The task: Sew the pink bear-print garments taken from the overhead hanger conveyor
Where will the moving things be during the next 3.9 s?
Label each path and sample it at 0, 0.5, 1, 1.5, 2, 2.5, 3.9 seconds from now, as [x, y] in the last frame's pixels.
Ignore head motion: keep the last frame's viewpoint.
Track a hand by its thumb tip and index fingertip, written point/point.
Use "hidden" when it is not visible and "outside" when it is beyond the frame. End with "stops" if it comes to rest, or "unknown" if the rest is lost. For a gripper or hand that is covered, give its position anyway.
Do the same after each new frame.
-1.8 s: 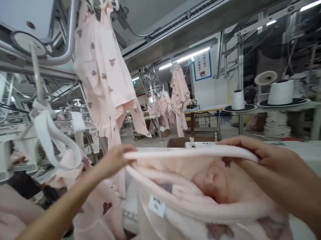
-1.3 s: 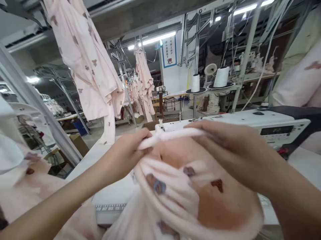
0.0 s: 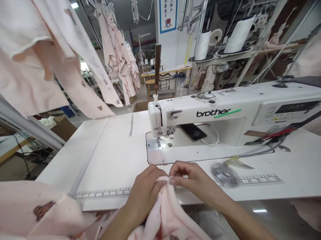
pink bear-print fleece garment: [166, 217] [167, 211] [178, 202] [169, 203] [172, 190] [172, 186] [172, 186]
left hand: [161, 179]/[168, 181] [157, 176]/[163, 178] [160, 145]/[162, 141] [158, 160]/[158, 160] [156, 148]/[157, 150] [156, 144]/[157, 147] [154, 142]/[156, 144]
right hand: [169, 178]/[171, 180] [161, 175]/[161, 180] [169, 151]/[167, 149] [165, 160]/[162, 163] [164, 149]/[164, 150] [166, 144]/[166, 144] [166, 141]/[165, 143]

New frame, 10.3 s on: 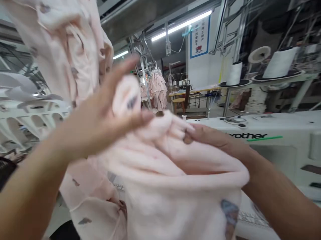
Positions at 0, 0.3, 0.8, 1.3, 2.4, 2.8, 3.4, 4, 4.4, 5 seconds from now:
pink bear-print fleece garment: [173, 177] [174, 207] [182, 219] [187, 216] [183, 203] [183, 197] [186, 201] [189, 196] [187, 198] [185, 202]
left hand: [151, 120]/[138, 75] [145, 175]/[142, 165] [186, 190]/[185, 193] [184, 185]/[190, 190] [185, 170]/[186, 166] [189, 163]/[182, 164] [183, 159]/[184, 162] [184, 159]/[184, 160] [183, 158]/[184, 159] [182, 156]/[183, 157]
right hand: [184, 145]/[178, 149] [187, 175]/[185, 180] [196, 195]/[198, 210] [191, 183]/[189, 187] [189, 172]/[186, 179] [190, 163]/[192, 169] [193, 161]/[194, 164] [195, 161]/[195, 164] [195, 161]/[195, 163] [194, 159]/[194, 162]

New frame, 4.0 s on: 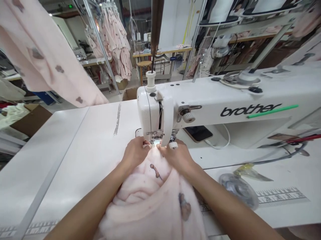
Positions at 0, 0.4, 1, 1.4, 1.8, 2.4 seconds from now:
pink bear-print fleece garment: [155, 199] [154, 200] [151, 207] stops
right hand: [162, 146]/[162, 150] [162, 144]/[162, 148] [160, 142]/[161, 145] [160, 142]/[160, 145] [167, 139]/[163, 139] [167, 141]/[163, 143]

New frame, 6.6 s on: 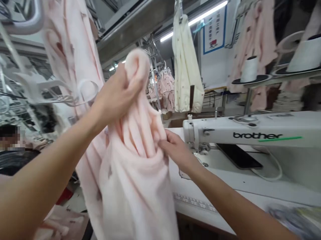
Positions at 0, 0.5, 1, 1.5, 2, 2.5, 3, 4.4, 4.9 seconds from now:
pink bear-print fleece garment: [138, 163] [181, 199] [193, 203] [191, 205] [188, 198] [189, 194] [191, 199] stops
left hand: [139, 75]/[132, 74] [170, 176]/[167, 157] [194, 179]/[199, 182] [190, 183]/[197, 186] [187, 172]/[188, 165] [192, 166]/[187, 168] [192, 163]/[190, 165] [190, 156]/[191, 158] [189, 155]/[190, 156]
right hand: [158, 142]/[155, 136] [201, 182]/[199, 194] [200, 174]/[195, 176] [193, 181]/[196, 188] [197, 173]/[196, 182] [196, 167]/[196, 173] [199, 164]/[200, 167] [204, 162]/[202, 162] [203, 160]/[203, 162]

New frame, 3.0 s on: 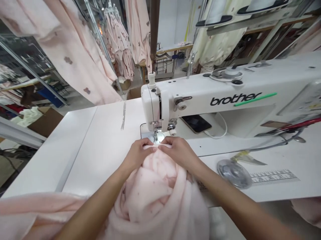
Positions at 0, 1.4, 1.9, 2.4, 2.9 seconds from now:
pink bear-print fleece garment: [158, 199] [160, 185] stops
left hand: [155, 147]/[152, 149] [151, 136]/[152, 137] [150, 134]/[151, 135] stops
right hand: [162, 146]/[163, 149] [166, 137]/[164, 137] [164, 135]/[164, 138] [164, 135]/[164, 136] [168, 131]/[165, 132]

